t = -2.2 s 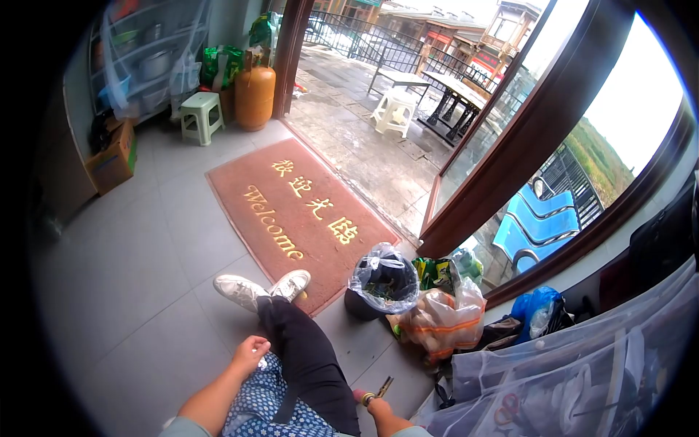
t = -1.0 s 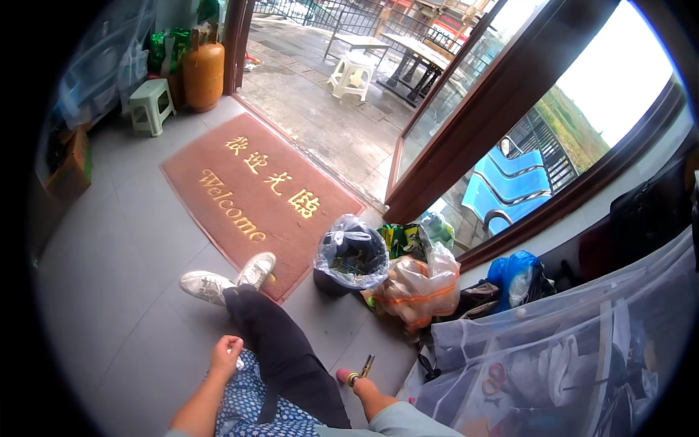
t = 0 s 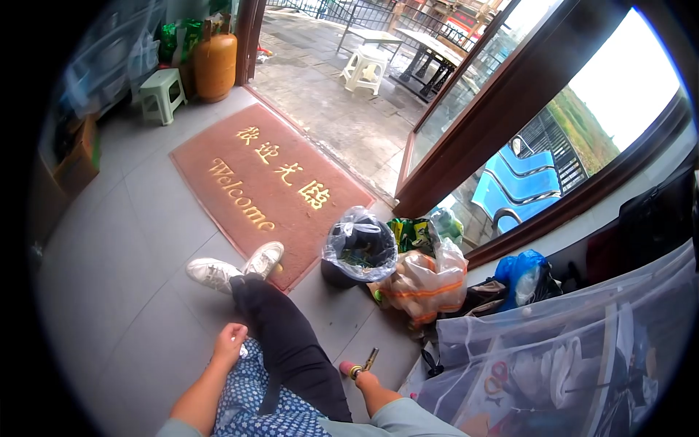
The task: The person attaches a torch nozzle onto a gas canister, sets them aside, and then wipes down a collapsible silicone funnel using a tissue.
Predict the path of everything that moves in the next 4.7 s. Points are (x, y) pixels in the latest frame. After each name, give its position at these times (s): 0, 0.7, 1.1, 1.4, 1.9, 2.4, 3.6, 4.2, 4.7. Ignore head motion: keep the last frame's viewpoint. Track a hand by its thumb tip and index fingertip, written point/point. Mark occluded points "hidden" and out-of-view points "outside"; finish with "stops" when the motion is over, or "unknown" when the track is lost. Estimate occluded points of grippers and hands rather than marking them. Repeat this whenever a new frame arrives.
right hand: (356, 376)/(360, 375) (357, 371)/(363, 377) (358, 372)/(363, 376) (360, 374)/(363, 378) (359, 371)/(361, 372) (358, 371)/(362, 376) (369, 376)/(376, 380) (379, 347)/(378, 353) (367, 368)/(370, 369)

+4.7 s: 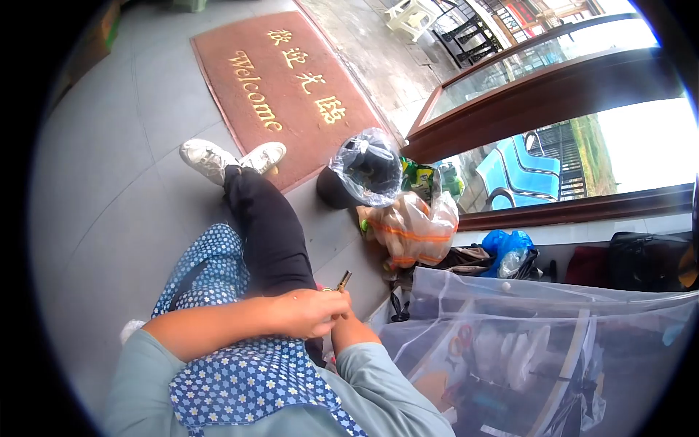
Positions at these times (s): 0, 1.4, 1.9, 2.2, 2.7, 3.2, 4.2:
red gas canister with brass torch nozzle: (331, 288) (292, 256) stops
left hand: (331, 326)/(347, 317) (235, 203)/(240, 199) (241, 199)/(246, 196) (245, 196)/(249, 195) (239, 197)/(248, 194) (242, 195)/(250, 192) (245, 194)/(252, 189)
right hand: (336, 296)/(339, 298) (299, 258)/(301, 253) (324, 248)/(329, 247) (354, 234)/(362, 226) (348, 234)/(354, 228) (357, 221)/(364, 224) (359, 225)/(363, 226)

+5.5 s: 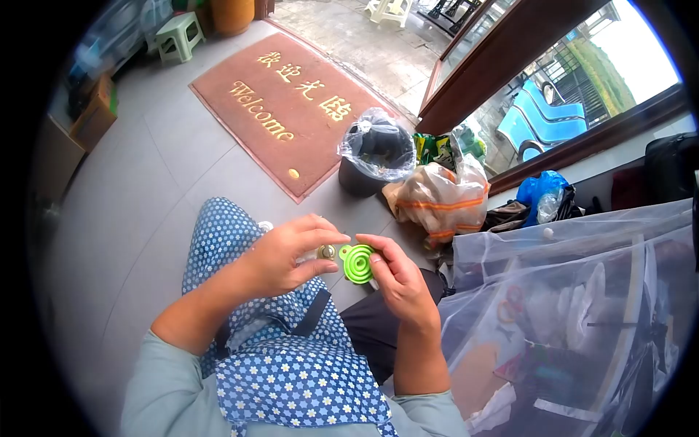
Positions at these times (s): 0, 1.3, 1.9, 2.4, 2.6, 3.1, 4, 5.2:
green collapsible silicone funnel: (358, 263) (348, 254) (335, 234) (314, 200) (307, 194) (299, 187) (321, 214) (322, 214)
crumpled white tissue: hidden hidden (283, 262) (277, 254) (274, 250) (263, 214) hidden (263, 225)
left hand: (332, 269)/(347, 240) (313, 255)/(315, 230) (307, 239)/(310, 226) (284, 211)/(308, 217) (281, 207)/(305, 214) (280, 200)/(277, 190) (294, 223)/(289, 205) (293, 227)/(287, 207)
right hand: (373, 255)/(363, 238) (375, 240)/(381, 221) (378, 236)/(378, 226) (378, 242)/(375, 235) (371, 243)/(368, 237) (368, 244)/(366, 239) stops

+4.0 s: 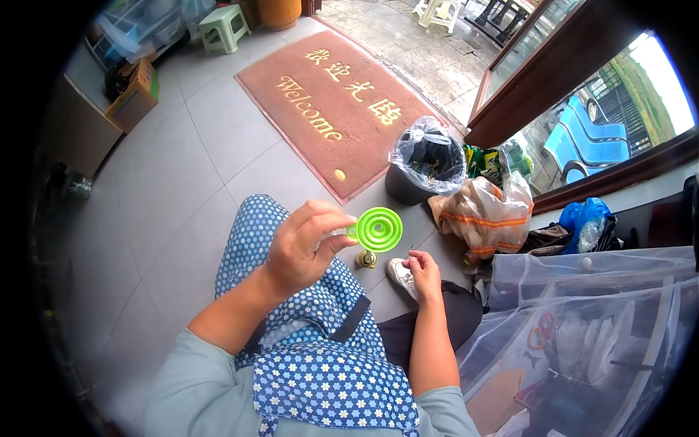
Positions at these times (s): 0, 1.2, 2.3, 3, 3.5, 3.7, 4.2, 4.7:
green collapsible silicone funnel: (378, 229) (379, 230) (385, 246) (389, 254) (378, 254) (376, 258) (380, 257) (391, 259)
crumpled white tissue: hidden (320, 239) hidden hidden (347, 259) (345, 258) hidden hidden
left hand: (352, 238)/(350, 221) (352, 244)/(348, 222) (361, 253)/(365, 239) (368, 265)/(372, 259) (370, 258)/(370, 242) (369, 256)/(369, 248) (371, 253)/(373, 244) (373, 261)/(378, 249)
right hand: (411, 257)/(409, 252) (411, 258)/(408, 253) (394, 254)/(396, 236) (387, 251)/(395, 245) (390, 257)/(392, 247) (386, 261)/(388, 251) (389, 258)/(393, 251) (393, 254)/(398, 252)

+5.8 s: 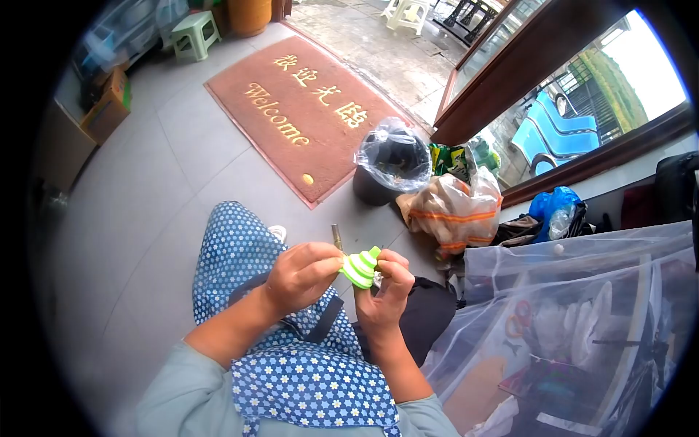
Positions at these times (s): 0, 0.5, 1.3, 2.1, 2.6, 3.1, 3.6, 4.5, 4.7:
green collapsible silicone funnel: (360, 268) (358, 280) (350, 277) (346, 280) (349, 285) (351, 292) (351, 293) (344, 279) (333, 260)
crumpled white tissue: hidden hidden (314, 269) (313, 282) (313, 294) (312, 285) (312, 284) (309, 294) (298, 296)
left hand: (338, 266)/(341, 261) (337, 269)/(339, 265) (339, 271)/(344, 262) (343, 280)/(345, 267) (343, 284)/(344, 271) (339, 287)/(346, 274) (341, 288)/(346, 274) (338, 278)/(342, 267) (327, 261)/(333, 254)
right hand: (350, 271)/(381, 264) (395, 269)/(382, 258) (374, 257)/(368, 267) (377, 274)/(371, 270) (372, 303)/(382, 272) (360, 312)/(376, 281) unknown

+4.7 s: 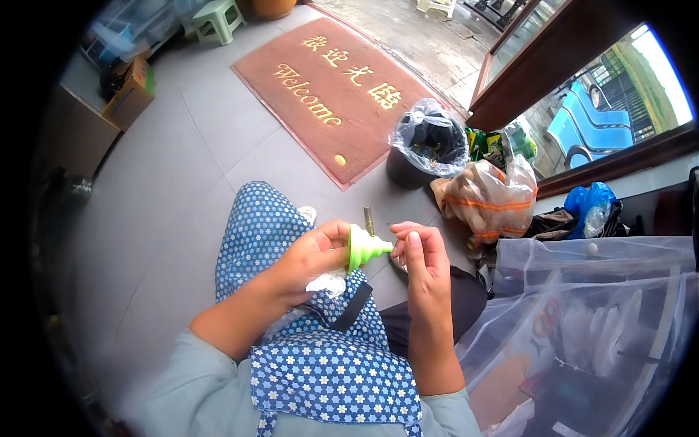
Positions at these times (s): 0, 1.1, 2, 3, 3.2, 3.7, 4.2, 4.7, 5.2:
red gas canister with brass torch nozzle: (370, 229) (370, 229) (370, 229) (370, 229) (370, 229) (370, 229) (372, 190) (388, 148) (383, 164)
green collapsible silicone funnel: (365, 247) (412, 256) (396, 250) (399, 233) (393, 231) (345, 170) (339, 174) (356, 172) (353, 168)
crumpled white tissue: (325, 285) (334, 276) (350, 258) (358, 229) (366, 250) (330, 191) (325, 187) (336, 194) (330, 187)
left hand: (359, 248)/(365, 241) (363, 259)/(361, 248) (384, 267)/(387, 225) (379, 225)/(375, 211) (392, 242)/(388, 214) (350, 180)/(344, 160) (343, 183)/(339, 166) (351, 175)/(351, 166) (344, 166)/(360, 160)
right hand: (405, 236)/(399, 232) (422, 253)/(414, 240) (403, 246)/(398, 242) (411, 234)/(410, 233) (406, 233)/(402, 231) (397, 238)/(403, 228) (370, 234)/(377, 231) (403, 213)/(409, 210) (408, 217)/(420, 211)

